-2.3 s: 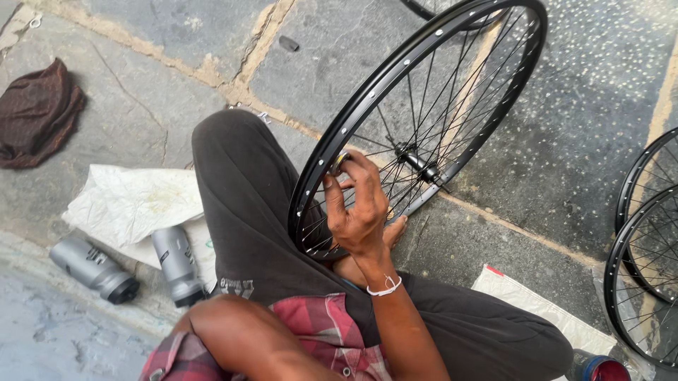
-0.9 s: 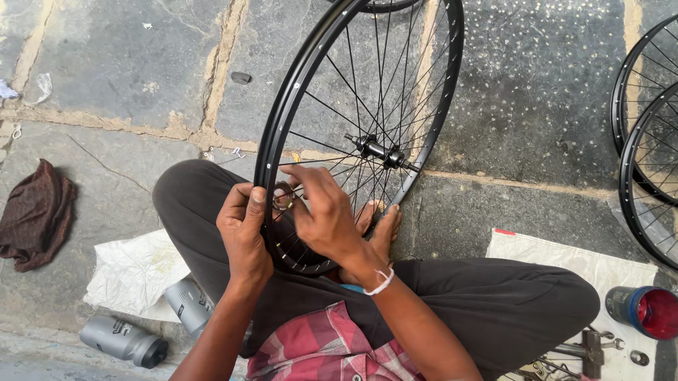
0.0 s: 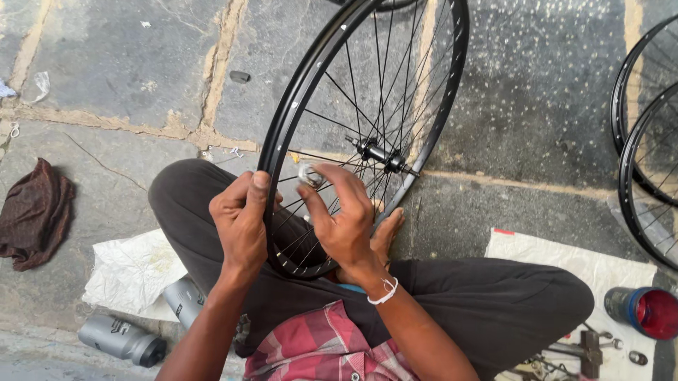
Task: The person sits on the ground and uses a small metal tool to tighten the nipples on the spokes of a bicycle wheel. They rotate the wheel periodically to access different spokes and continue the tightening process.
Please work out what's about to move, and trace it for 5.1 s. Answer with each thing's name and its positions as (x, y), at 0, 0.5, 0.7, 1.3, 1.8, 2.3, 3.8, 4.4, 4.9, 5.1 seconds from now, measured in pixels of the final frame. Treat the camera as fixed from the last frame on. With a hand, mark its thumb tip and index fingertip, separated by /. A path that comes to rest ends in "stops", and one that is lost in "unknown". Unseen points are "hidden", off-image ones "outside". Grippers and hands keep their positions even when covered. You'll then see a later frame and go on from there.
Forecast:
black spoked bicycle wheel: (378, 152) (382, 154) (381, 157) (375, 154) (382, 155) (361, 159) (374, 147) (380, 148) (381, 156) (383, 158)
small round metal spoke wrench: (309, 175) (284, 194) (284, 199) (279, 195) (287, 196) (335, 184) (277, 196) (284, 198) (302, 173) (282, 183)
left hand: (260, 176)/(275, 203) (260, 193)/(264, 195) (261, 194)/(267, 186) (257, 190)/(265, 186) (261, 191)/(275, 186) (264, 154)/(278, 185) (253, 192)/(265, 192) (259, 193)/(268, 191) (258, 180)/(274, 205) (259, 180)/(265, 186)
right hand: (305, 188)/(318, 168) (285, 200)/(289, 185) (285, 216)/(292, 202) (278, 209)/(287, 184) (288, 193)/(291, 177) (328, 197)/(346, 175) (282, 219)/(286, 201) (281, 206)/(289, 187) (293, 185)/(299, 161) (288, 207)/(279, 170)

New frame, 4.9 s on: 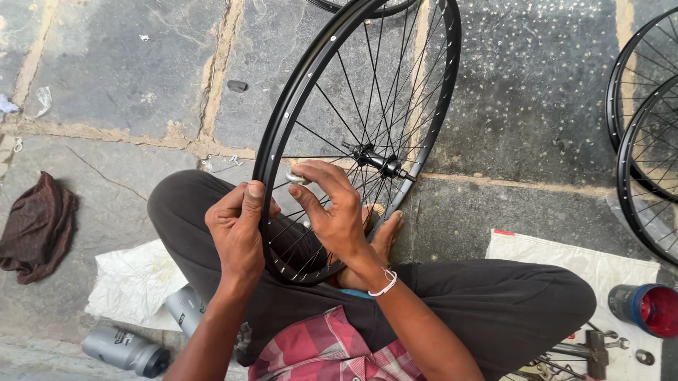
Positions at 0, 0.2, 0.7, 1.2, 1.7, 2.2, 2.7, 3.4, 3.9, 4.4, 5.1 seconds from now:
small round metal spoke wrench: (297, 177) (277, 188) (276, 185) (315, 181) (285, 193) (283, 193) (285, 195) (286, 204) (305, 195) (278, 203) (280, 196)
left hand: (253, 185)/(270, 210) (254, 185)/(261, 191) (251, 177)/(258, 182) (264, 182)/(277, 209) (261, 188)/(274, 195) (257, 189)/(269, 194) (259, 190)/(271, 195) (264, 191)/(280, 189) (260, 196)/(272, 219) (251, 198)/(259, 201) (259, 201)/(271, 194)
right hand: (288, 189)/(294, 166) (284, 211)/(274, 174) (281, 205)/(275, 178) (309, 193)/(317, 169) (287, 208)/(283, 176) (292, 199)/(289, 180) (291, 205)/(288, 186) (289, 199)/(285, 183) (298, 205)/(308, 184) (283, 213)/(281, 191) (277, 217)/(287, 210)

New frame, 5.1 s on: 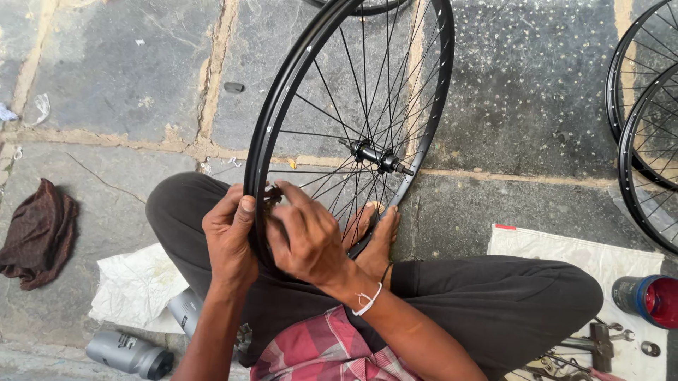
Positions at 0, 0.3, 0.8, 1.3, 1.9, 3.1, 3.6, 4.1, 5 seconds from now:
black spoked bicycle wheel: (372, 155) (368, 153) (359, 141) (369, 152) (373, 152) (375, 156) (377, 155) (360, 165) (374, 154)
small round metal spoke wrench: (272, 195) (275, 195) (296, 192) (284, 204) (284, 213) (276, 197) (277, 195) (289, 177) (287, 203)
left hand: (251, 200)/(264, 193) (240, 193)/(260, 187) (245, 189)/(264, 207) (251, 199)/(265, 200) (261, 203)/(273, 206) (252, 197)/(258, 195) (255, 190)/(265, 192) (246, 160)/(264, 178) (269, 205)/(277, 214)
right hand: (270, 216)/(280, 209) (270, 216)/(276, 198) (295, 205)/(299, 183) (283, 210)/(285, 179) (282, 218)/(287, 193) (284, 199)/(285, 184) (280, 207)/(288, 196) (289, 190)/(291, 176) (290, 227)/(289, 191)

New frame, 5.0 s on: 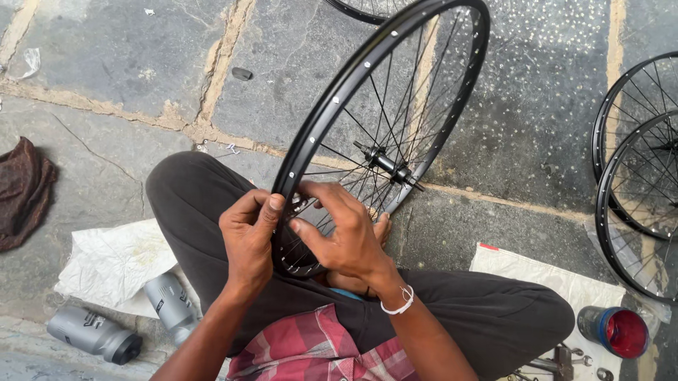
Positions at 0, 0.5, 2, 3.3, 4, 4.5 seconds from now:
black spoked bicycle wheel: (386, 163) (383, 164) (385, 164) (373, 171) (381, 159) (383, 163)
small round metal spoke wrench: (298, 200) (292, 206) (292, 184) (326, 184) (291, 193) (290, 197)
left hand: (277, 199)/(282, 209) (274, 194)/(286, 190) (267, 176)/(268, 176) (279, 131)/(281, 169) (267, 187)/(279, 204) (267, 190)/(275, 205)
right hand: (298, 224)/(302, 188) (292, 207)/(297, 194) (296, 201)/(291, 175) (313, 196)/(334, 180) (303, 209)/(298, 197) (299, 195)/(291, 189)

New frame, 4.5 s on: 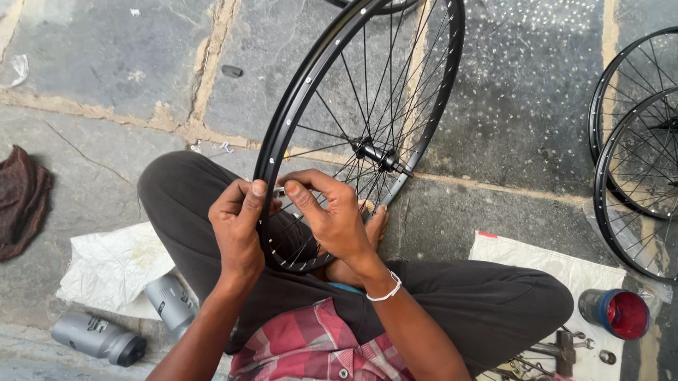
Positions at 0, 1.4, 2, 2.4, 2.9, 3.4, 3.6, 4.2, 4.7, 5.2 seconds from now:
small round metal spoke wrench: (281, 192) (307, 183) (286, 190) (324, 170) (289, 192) (304, 190) (310, 175) (283, 188) (286, 192) (332, 183)
left hand: (257, 185)/(267, 201) (269, 191)/(278, 211) (263, 185)/(270, 185) (269, 148)/(278, 175) (265, 183)/(271, 191) (249, 145)/(273, 175) (265, 173)/(267, 208) (259, 186)/(269, 180) (259, 174)/(272, 173) (259, 167)/(270, 194)
right hand: (289, 189)/(282, 183) (303, 196)/(308, 169) (282, 198)/(293, 186) (313, 186)/(335, 162) (287, 196)/(295, 179) (293, 201)/(315, 184) (306, 185)/(314, 165) (283, 202)/(291, 189) (284, 190)/(287, 179) (330, 198)/(345, 178)

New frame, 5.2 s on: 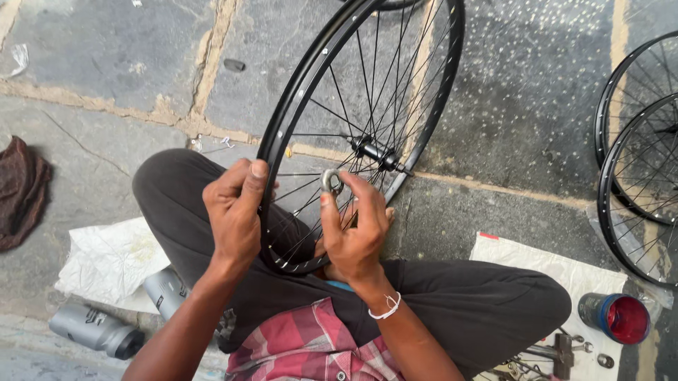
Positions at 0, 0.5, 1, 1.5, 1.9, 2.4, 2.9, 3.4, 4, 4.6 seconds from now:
black spoked bicycle wheel: (373, 151) (372, 154) (371, 155) (371, 154) (375, 157) (376, 160) (376, 161) (373, 162) (397, 156) (396, 160)
small round metal spoke wrench: (332, 182) (277, 199) (275, 195) (278, 197) (299, 170) (300, 163) (305, 164) (321, 170) (299, 173) (306, 174)
left hand: (258, 167)/(269, 193) (253, 190)/(263, 201) (245, 190)/(259, 184) (238, 158)/(268, 173) (252, 174)/(266, 195) (250, 166)/(260, 183) (259, 169)/(272, 192) (282, 170)/(279, 200) (277, 168)/(282, 193) (278, 162)/(272, 169)
right hand: (329, 198)/(344, 177) (288, 214)/(280, 183) (276, 205)/(276, 180) (281, 216)/(287, 198) (293, 185)/(306, 157) (306, 168)/(305, 163) (298, 178)/(305, 165) (314, 178)/(319, 163) (300, 202)/(297, 155) (309, 188)/(303, 162)

